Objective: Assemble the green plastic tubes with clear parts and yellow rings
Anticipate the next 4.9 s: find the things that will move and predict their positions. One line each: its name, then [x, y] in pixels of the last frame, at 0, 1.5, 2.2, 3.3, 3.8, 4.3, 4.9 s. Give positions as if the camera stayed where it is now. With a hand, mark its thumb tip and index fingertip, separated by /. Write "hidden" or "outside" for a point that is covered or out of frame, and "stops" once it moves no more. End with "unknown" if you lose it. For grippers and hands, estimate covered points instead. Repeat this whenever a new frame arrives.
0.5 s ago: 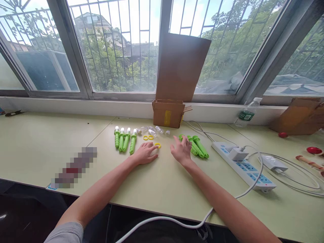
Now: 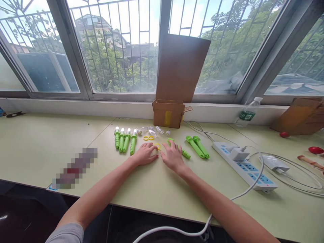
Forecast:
green plastic tube: [179, 149] [166, 148] [165, 148] [161, 151] [167, 150] stops
left hand: [158, 156]/[158, 150] [158, 156]/[158, 150] [158, 156]/[158, 144] [151, 142]/[150, 146] stops
right hand: [163, 151]/[163, 144] [164, 154]/[158, 147] [163, 154]/[157, 146] [162, 154]/[156, 147] unknown

